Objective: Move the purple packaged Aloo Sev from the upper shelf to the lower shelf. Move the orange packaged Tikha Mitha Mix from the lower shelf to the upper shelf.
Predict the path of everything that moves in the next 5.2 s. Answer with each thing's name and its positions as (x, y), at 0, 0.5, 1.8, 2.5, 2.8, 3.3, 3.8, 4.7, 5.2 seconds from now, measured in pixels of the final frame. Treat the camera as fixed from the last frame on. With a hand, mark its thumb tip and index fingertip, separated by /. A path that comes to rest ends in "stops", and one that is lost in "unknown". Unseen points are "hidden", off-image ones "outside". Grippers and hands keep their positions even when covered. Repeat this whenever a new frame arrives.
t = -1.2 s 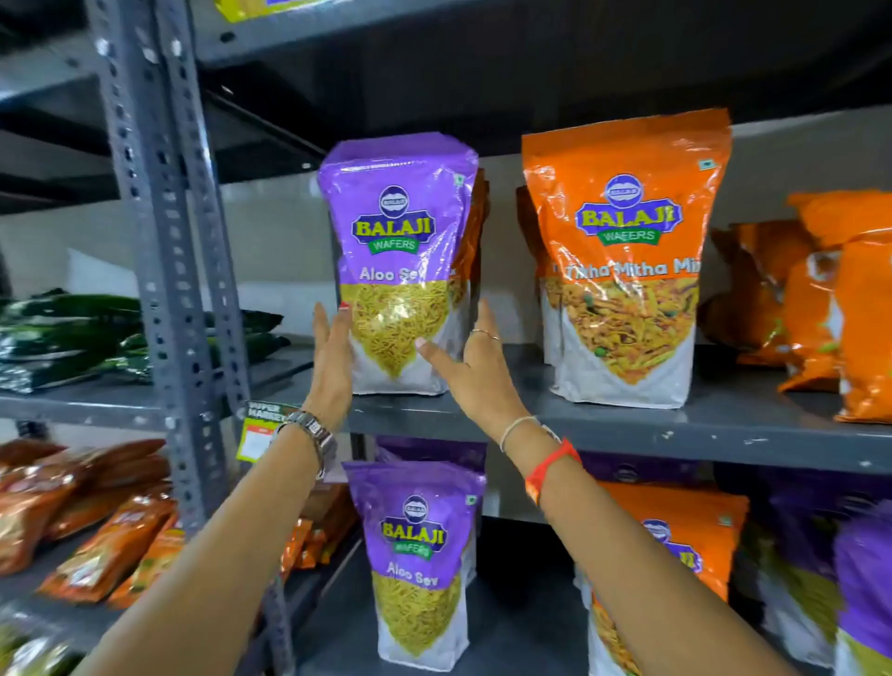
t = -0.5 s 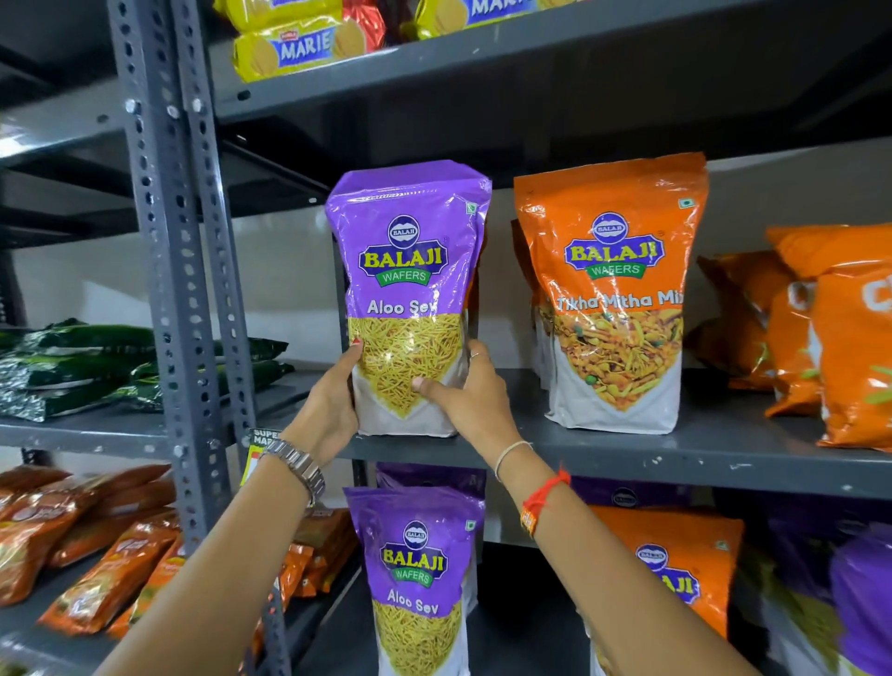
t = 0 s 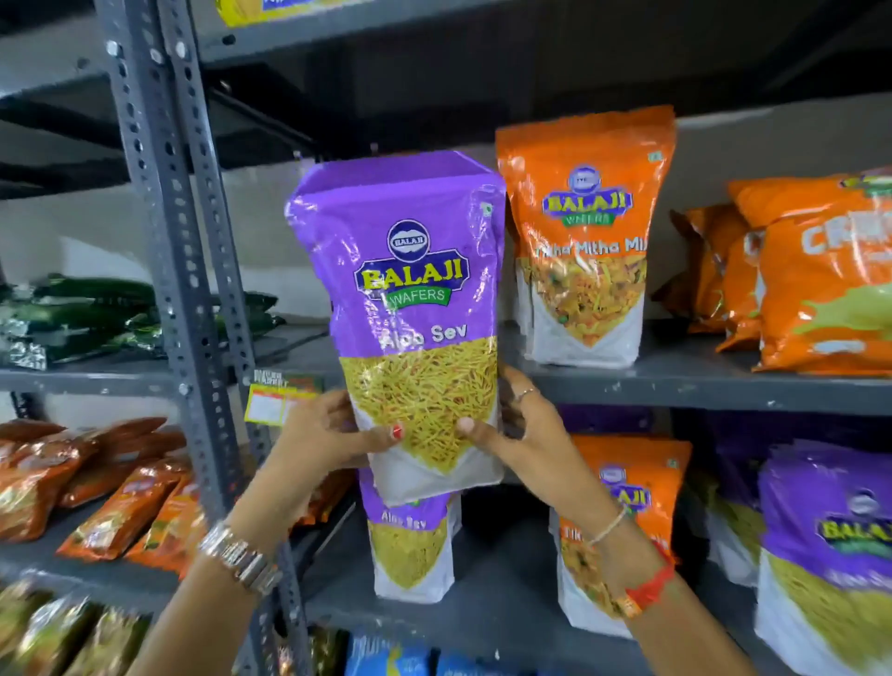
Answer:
purple Aloo Sev packet: (414, 328) (447, 521) (493, 526) stops
orange Tikha Mitha Mix packet: (623, 523) (623, 523) (623, 523) (607, 544) (571, 500) (501, 331) (410, 209) (395, 254) (400, 329)
left hand: (401, 443)/(392, 403) (466, 632)/(426, 578) (615, 605)/(558, 550) (596, 631)/(565, 585) (569, 606)/(537, 556) (490, 434)/(477, 396) (388, 275)/(387, 258) (365, 314)/(345, 300) (423, 522)/(414, 511)
right hand: (455, 423)/(468, 370) (494, 602)/(504, 541) (627, 597)/(684, 567) (638, 643)/(660, 612) (621, 619)/(648, 570) (542, 441)/(568, 393) (425, 276)/(451, 282) (420, 317)/(445, 290) (525, 525)/(532, 503)

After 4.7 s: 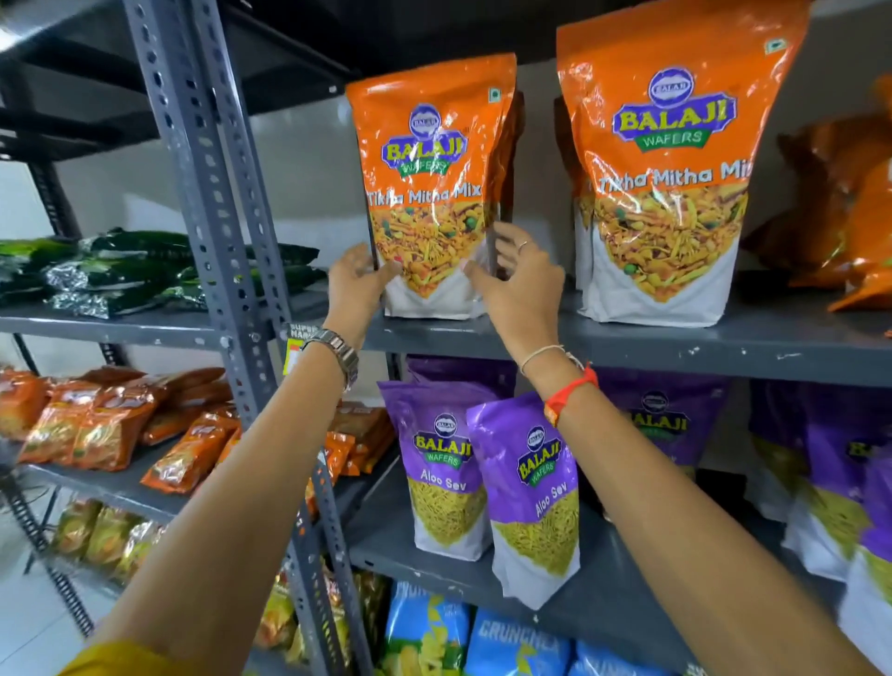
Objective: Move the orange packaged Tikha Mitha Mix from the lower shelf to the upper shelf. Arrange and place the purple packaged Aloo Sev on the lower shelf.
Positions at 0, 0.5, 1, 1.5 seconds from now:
purple Aloo Sev packet: (531, 495) (531, 495) (541, 485) (641, 481)
orange Tikha Mitha Mix packet: (432, 192) (437, 279) stops
left hand: (400, 263)/(379, 247) (460, 483)/(452, 471) (517, 538)/(503, 517) (592, 510)/(593, 506)
right hand: (459, 265)/(489, 233) (570, 493)/(580, 470) (559, 530)/(577, 498) (645, 528)/(674, 519)

